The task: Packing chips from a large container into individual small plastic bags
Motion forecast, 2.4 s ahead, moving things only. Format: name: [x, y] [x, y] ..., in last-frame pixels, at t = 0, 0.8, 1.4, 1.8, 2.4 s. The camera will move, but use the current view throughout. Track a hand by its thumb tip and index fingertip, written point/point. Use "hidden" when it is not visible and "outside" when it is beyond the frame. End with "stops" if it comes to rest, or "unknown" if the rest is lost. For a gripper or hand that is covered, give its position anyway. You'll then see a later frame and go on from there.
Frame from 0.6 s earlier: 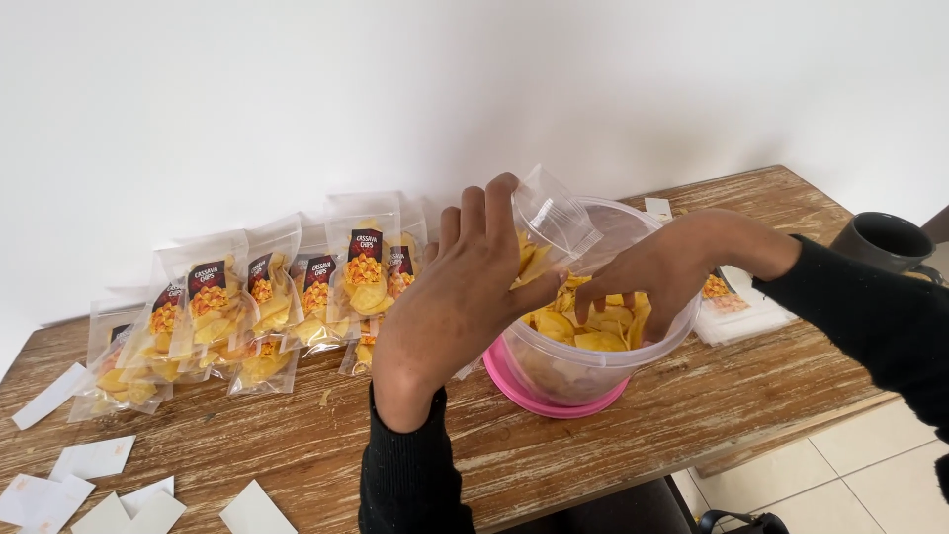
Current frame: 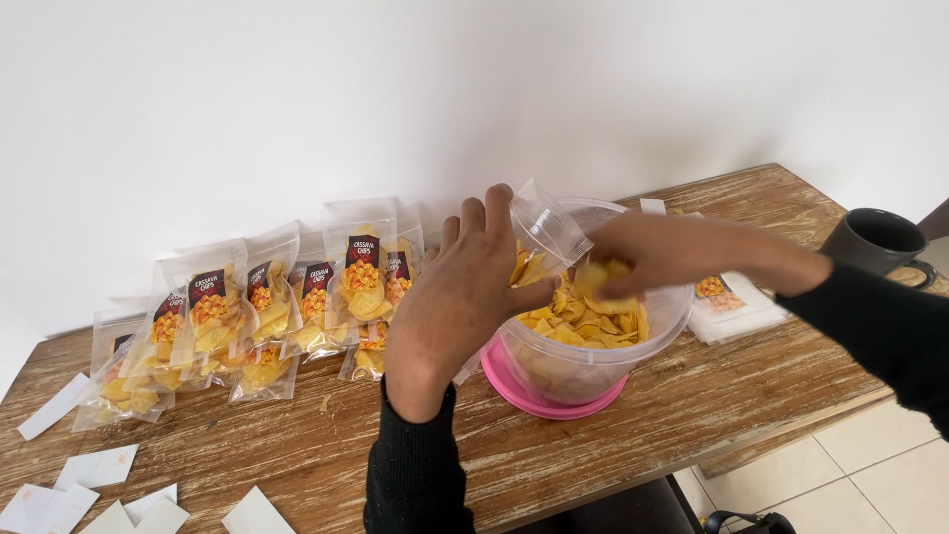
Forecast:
clear plastic zip bag with chips: [528, 258] [528, 249] [539, 242] [546, 229] [567, 217]
handful of yellow chips: [601, 282] [611, 177] [609, 160] [595, 184] [584, 194]
left hand: [561, 289]/[512, 215] [591, 261]/[539, 180] [604, 242]/[550, 165] [620, 230]/[552, 146] [629, 220]/[575, 139]
right hand: [595, 293]/[594, 287] [598, 173]/[589, 153] [590, 151]/[612, 132] [639, 122]/[593, 146] [630, 143]/[585, 179]

